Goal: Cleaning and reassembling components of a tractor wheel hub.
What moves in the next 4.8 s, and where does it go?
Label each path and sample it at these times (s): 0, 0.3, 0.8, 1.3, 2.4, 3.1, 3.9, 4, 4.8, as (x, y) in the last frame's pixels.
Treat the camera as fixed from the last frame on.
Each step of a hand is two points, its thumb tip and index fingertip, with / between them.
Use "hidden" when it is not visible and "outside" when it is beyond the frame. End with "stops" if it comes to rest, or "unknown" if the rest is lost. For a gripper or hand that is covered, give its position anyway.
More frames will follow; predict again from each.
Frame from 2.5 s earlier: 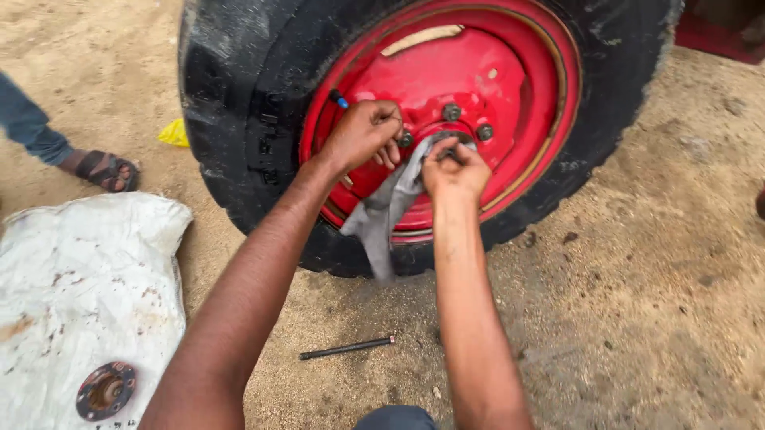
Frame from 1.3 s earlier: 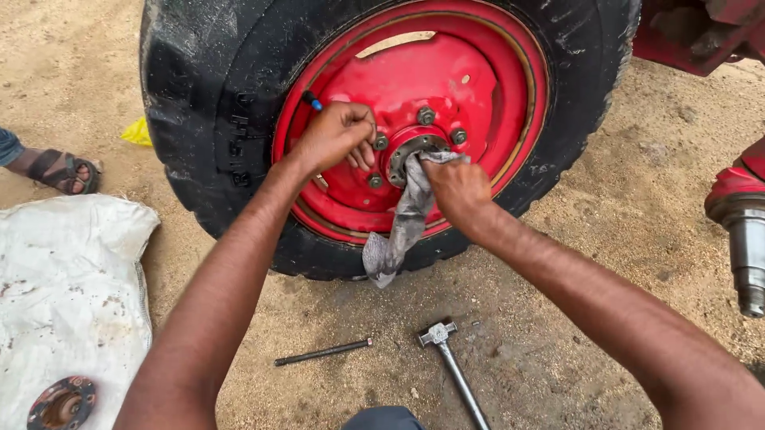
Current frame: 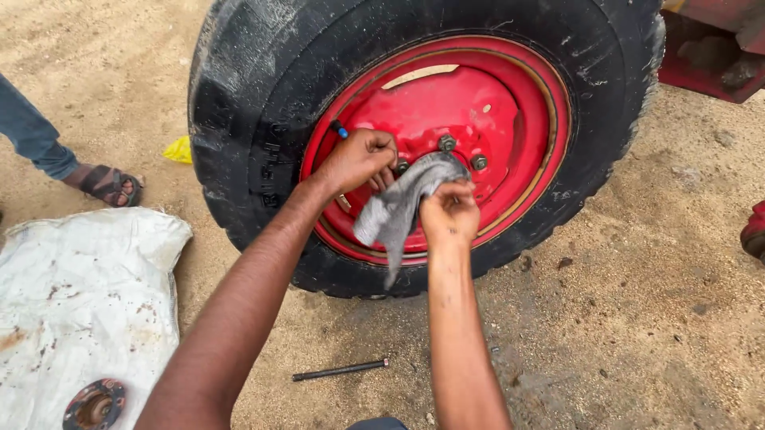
grey cloth rag: (400, 205) (406, 219) (426, 218) (436, 221) (403, 208) (441, 231) (454, 221) (452, 219) (430, 229)
left hand: (392, 154)/(391, 167) (391, 149)/(390, 164) (394, 148)/(394, 163) (393, 147)/(393, 161) (387, 145)/(388, 162) (387, 141)/(387, 158) (392, 136)/(394, 153) (391, 136)/(393, 153) (397, 140)/(398, 156)
right hand: (464, 179)/(469, 183) (431, 218)/(434, 187) (420, 216)/(427, 188) (424, 237)/(427, 209) (470, 194)/(477, 190) (452, 222)/(441, 206) (470, 200)/(464, 190) (470, 206)/(465, 195) (452, 193)/(444, 192)

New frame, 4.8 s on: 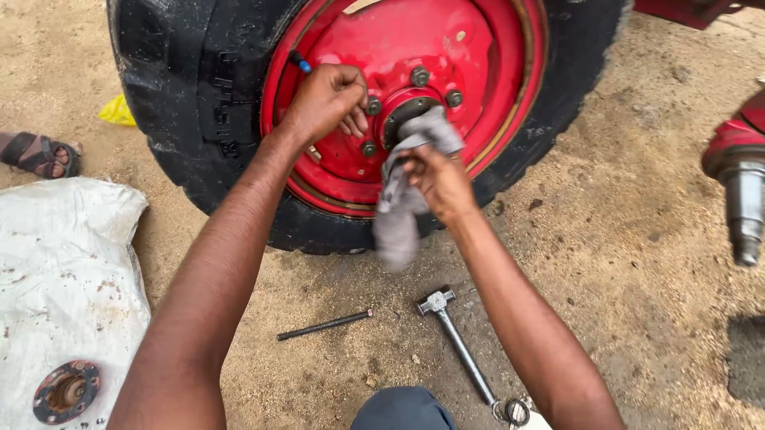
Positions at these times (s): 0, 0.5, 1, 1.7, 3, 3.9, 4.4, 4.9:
grey cloth rag: (402, 185) (515, 241) (474, 195) (405, 188) (478, 250) (463, 313) (434, 280) (376, 307)
long black bolt: (324, 325) (324, 325) (324, 325) (324, 325) hidden (421, 227) (381, 231) (138, 405)
left hand: (359, 89)/(361, 107) (301, 15)/(312, 20) (287, 29)/(284, 35) (337, 49)/(339, 41) (368, 284)/(368, 279) (398, 189)/(407, 198) (380, 188)/(389, 187) (166, 319)/(167, 312)
right hand: (422, 145)/(413, 144) (549, 256)/(542, 241) (488, 162)/(487, 164) (400, 129)/(397, 117) (496, 244)/(485, 228) (495, 291)/(474, 285) (456, 292)/(452, 275) (385, 285)/(369, 271)

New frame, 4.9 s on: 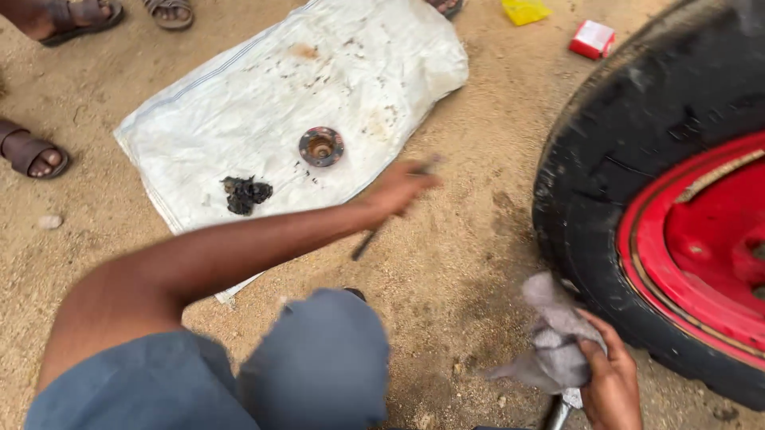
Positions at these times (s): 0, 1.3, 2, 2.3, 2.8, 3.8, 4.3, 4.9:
grey cloth rag: (550, 340) (548, 351) outside (616, 353) (618, 393) (615, 384) (544, 398) (648, 416)
long black bolt: (392, 210) (513, 300) (560, 355) (559, 373) (573, 370) (594, 361) (628, 337) (580, 361)
red flanged hub cap: (322, 147) (574, 313) (586, 331) (553, 353) (575, 353) (601, 342) (592, 342) (584, 342)
left hand: (441, 182)/(433, 178) (557, 281)/(568, 284) (605, 311)/(612, 339) (607, 347)/(604, 358) (624, 353)/(629, 360) (647, 333)/(627, 354) (642, 347)/(628, 341) (644, 342)/(629, 363)
right hand: (581, 337)/(579, 313) (616, 357)/(616, 341) outside (615, 375)/(620, 353) (639, 380)/(658, 378) (639, 390)/(638, 382) (606, 420)/(615, 406) outside/(615, 417)

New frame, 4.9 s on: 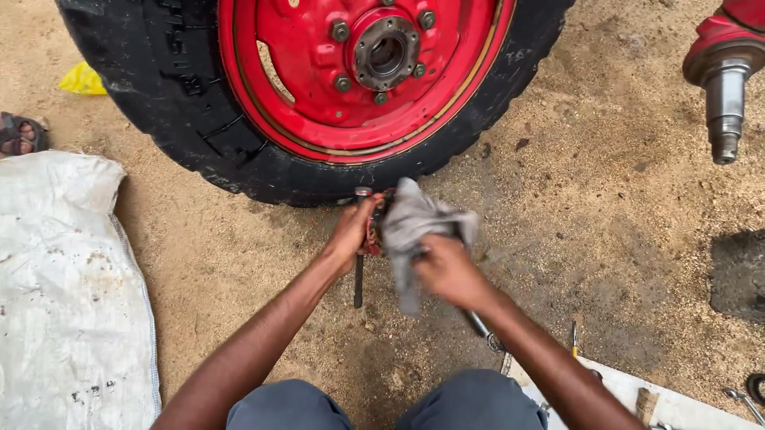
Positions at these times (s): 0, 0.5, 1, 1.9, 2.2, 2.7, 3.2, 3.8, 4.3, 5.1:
grey cloth rag: (418, 229) (387, 280) (435, 236) (418, 232) (397, 266) (447, 273) (402, 215) (390, 250) (401, 251) (415, 236)
long black bolt: (360, 251) (371, 206) (344, 232) (363, 274) (381, 231) (343, 247) (358, 257) (365, 265) (355, 263) (349, 239)
red flanged hub cap: (377, 223) (391, 223) (365, 209) (393, 247) (400, 244) (364, 212) (379, 226) (384, 216) (384, 233) (381, 224)
left hand: (374, 196)/(389, 212) (387, 199)/(387, 216) (352, 192)/(365, 192) (392, 223)/(391, 246) (398, 225)/(387, 225) (342, 184)/(365, 200) (378, 198)/(379, 227) (374, 197)/(396, 211) (385, 203)/(381, 232) (387, 199)/(387, 212)
right hand: (421, 264)/(411, 250) (399, 248)/(390, 254) (472, 230)/(468, 236) (401, 238)/(411, 246) (400, 225)/(396, 221) (464, 265)/(456, 257) (413, 260)/(384, 229) (415, 260)/(391, 230) (417, 261)/(393, 233) (424, 248)/(414, 253)

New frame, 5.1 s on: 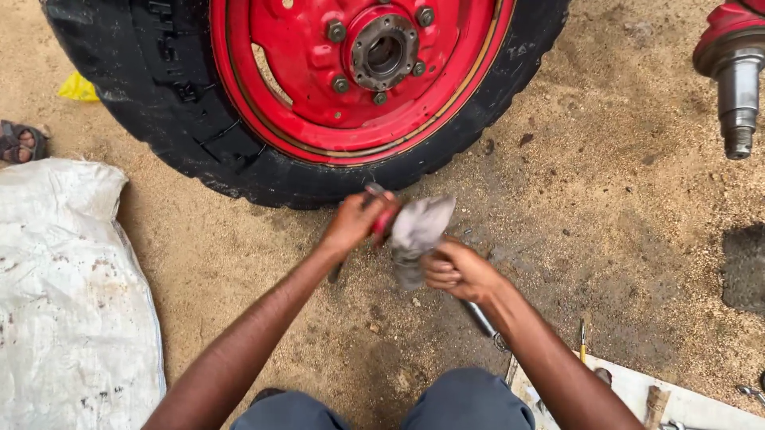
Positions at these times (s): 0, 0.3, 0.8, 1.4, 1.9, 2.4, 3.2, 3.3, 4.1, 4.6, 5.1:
grey cloth rag: (418, 233) (416, 242) (399, 222) (394, 260) (405, 202) (419, 215) (408, 187) (403, 208) (422, 199) (393, 237) (372, 256)
long black bolt: (351, 236) (355, 244) (360, 250) (356, 233) (360, 230) (359, 237) (363, 233) (369, 235) (372, 229) (364, 193) (365, 196)
red flanged hub cap: (384, 221) (380, 213) (387, 221) (385, 216) (379, 195) (378, 198) (373, 192) (380, 198) (378, 188) (390, 205) (386, 218)
left hand: (389, 196)/(390, 209) (366, 181)/(381, 205) (381, 194)/(382, 221) (391, 192)/(390, 209) (363, 170)/(382, 178) (356, 167)/(386, 182) (347, 170)/(386, 180) (358, 169)/(386, 169) (349, 163)/(379, 170) (377, 179)/(386, 199) (383, 187)/(397, 201)
right hand: (428, 245)/(418, 250) (443, 250)/(441, 239) (406, 250)/(392, 228) (414, 241)/(399, 231) (400, 234)/(395, 218) (446, 205)/(452, 206) (398, 221)/(402, 212) (396, 218)/(399, 195) (446, 200)/(446, 193) (395, 219)/(383, 210) (399, 238)/(389, 231)

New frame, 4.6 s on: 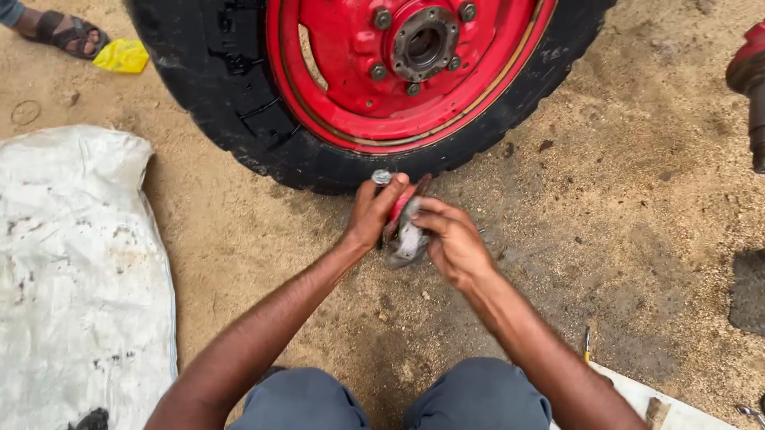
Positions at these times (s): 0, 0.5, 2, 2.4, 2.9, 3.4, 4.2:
grey cloth rag: (408, 235) (386, 252) (414, 230) (406, 256) (388, 257) (411, 249) (400, 244)
long black bolt: (381, 191) (382, 194) (382, 242) (379, 240) (379, 236) (378, 235) (395, 198)
red flanged hub cap: (405, 204) (401, 217) (394, 217) (404, 209) (405, 213) (401, 202) (409, 212)
left hand: (395, 178)/(402, 198) (400, 187)/(411, 201) (396, 184)/(411, 200) (394, 179)/(407, 202) (404, 190)/(405, 213) (396, 172)/(400, 193) (418, 181)/(411, 204)
right hand: (411, 218)/(399, 208) (414, 236)/(404, 229) (434, 208)/(428, 185) (437, 228)/(440, 222) (414, 235)/(403, 219) (431, 240)/(417, 231) (431, 232)/(425, 218)

